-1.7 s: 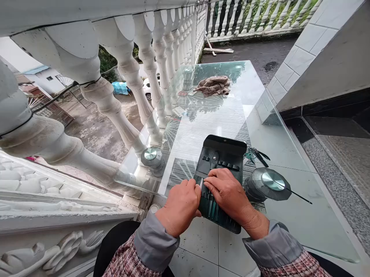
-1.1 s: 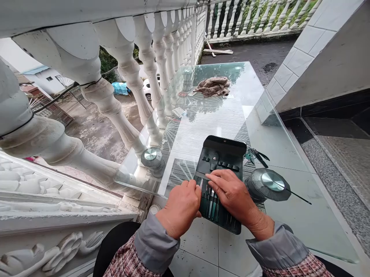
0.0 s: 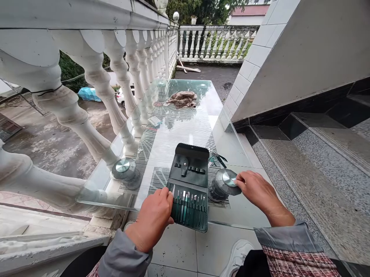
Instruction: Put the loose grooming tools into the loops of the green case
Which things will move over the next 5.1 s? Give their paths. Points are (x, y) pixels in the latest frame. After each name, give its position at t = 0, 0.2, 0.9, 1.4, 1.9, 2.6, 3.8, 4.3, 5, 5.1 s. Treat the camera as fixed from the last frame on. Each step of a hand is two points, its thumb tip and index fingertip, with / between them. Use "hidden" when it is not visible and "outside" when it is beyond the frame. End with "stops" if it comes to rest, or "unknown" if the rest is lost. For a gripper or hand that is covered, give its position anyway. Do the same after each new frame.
thin dark manicure pick: (233, 179) (232, 179) (213, 174) (189, 189) (180, 187) (177, 195) (176, 196) stops
left hand: (167, 219)/(170, 204) (167, 218)/(170, 204) (169, 222)/(170, 204) (170, 223)/(170, 205) stops
right hand: (237, 180)/(238, 184) (236, 180)/(237, 185) (213, 176)/(210, 170) (190, 180)/(191, 174) (179, 180)/(179, 175) (180, 180)/(177, 180) (183, 188)/(178, 193) (181, 189)/(176, 187) stops

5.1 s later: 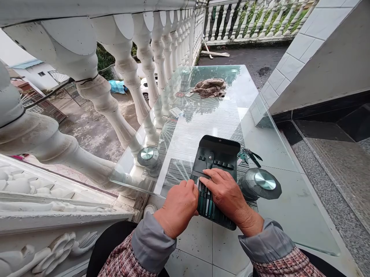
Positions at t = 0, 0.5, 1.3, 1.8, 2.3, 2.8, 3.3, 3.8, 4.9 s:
left hand: (196, 214)/(194, 192) (196, 215)/(194, 195) (200, 215)/(195, 196) (201, 217)/(195, 194) (202, 216)/(194, 196) (202, 186)/(197, 184) (203, 176)/(203, 180) (207, 177)/(207, 179) (200, 175)/(200, 180)
right hand: (207, 183)/(201, 180) (236, 174)/(224, 165) (252, 211)/(236, 197) (219, 228)/(208, 213) (218, 210)/(211, 210) (245, 160)/(237, 159) (232, 166)/(230, 178) (269, 151)/(267, 152) (260, 149)/(259, 149)

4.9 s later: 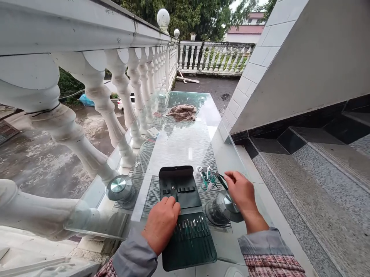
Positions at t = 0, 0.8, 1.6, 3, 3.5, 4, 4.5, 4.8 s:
green manicure case: (184, 215) (186, 213) (189, 222) (187, 226) stops
large nail clipper: (227, 185) (225, 178) (189, 198) (181, 193) (179, 197) stops
left hand: (175, 209)/(176, 214) (173, 202)/(175, 180) (172, 207)/(178, 211) (174, 205)/(180, 208) (173, 203)/(179, 207) (174, 204)/(180, 206) (173, 205)/(179, 207) (178, 209)/(181, 204)
right hand: (226, 176)/(226, 175) (224, 175)/(226, 171) (192, 196)/(184, 183) (182, 189)/(179, 180) (180, 192)/(174, 189) (183, 187)/(177, 185) (184, 187)/(178, 185) (186, 193)/(179, 190)

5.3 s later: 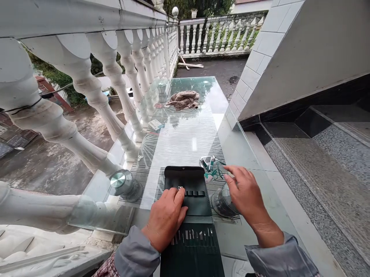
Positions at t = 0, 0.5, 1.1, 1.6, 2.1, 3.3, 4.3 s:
silver and green nail clipper: (212, 164) (211, 165) (211, 167) (220, 162) (238, 173) (187, 188) (187, 197)
left hand: (181, 207)/(185, 192) (177, 208)/(181, 193) (178, 208)/(181, 198) (178, 210)/(180, 197) (178, 209)/(180, 199) (179, 210)/(179, 199) (178, 209)/(178, 203)
right hand: (228, 174)/(223, 168) (210, 169)/(208, 163) (211, 166)/(211, 168) (220, 160)/(222, 153) (238, 169)/(238, 161) (184, 177)/(185, 178) (215, 165)/(214, 163)

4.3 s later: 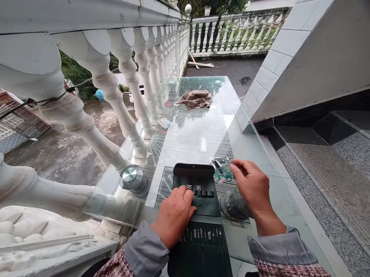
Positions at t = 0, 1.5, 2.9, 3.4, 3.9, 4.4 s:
small silver and green nail clipper: (217, 165) (226, 156) (204, 195) stops
dark green cuticle nippers: (239, 169) (239, 169) (239, 169) (239, 169) (234, 169) (246, 162)
right hand: (230, 165)/(229, 163) (224, 156)/(227, 152) (203, 180)/(202, 187) (208, 179)/(204, 187) (243, 171)/(242, 172) (255, 169)/(254, 168)

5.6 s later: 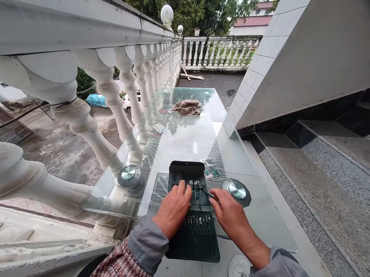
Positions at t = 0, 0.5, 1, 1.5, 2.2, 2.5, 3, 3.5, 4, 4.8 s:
small green-handled scissors: (214, 172) (214, 172) (214, 172) (214, 172) (215, 170) (219, 172) (222, 174) (229, 176) (200, 191) (201, 200)
left hand: (188, 203)/(190, 187) (187, 202)/(191, 187) (188, 203)/(191, 189) (186, 201)/(186, 194) (185, 196)/(185, 197) (185, 197)/(184, 197) (184, 197)/(185, 197) (185, 197)/(185, 197) (182, 193)/(185, 195) (184, 195)/(187, 193)
right hand: (214, 198)/(209, 193) (216, 200)/(209, 196) (214, 198)/(210, 195) (198, 202)/(201, 201) (222, 174)/(221, 174) (229, 175)/(228, 180) (234, 180)/(235, 184) (236, 178)/(237, 184) (211, 194)/(213, 199) (214, 203)/(211, 203)

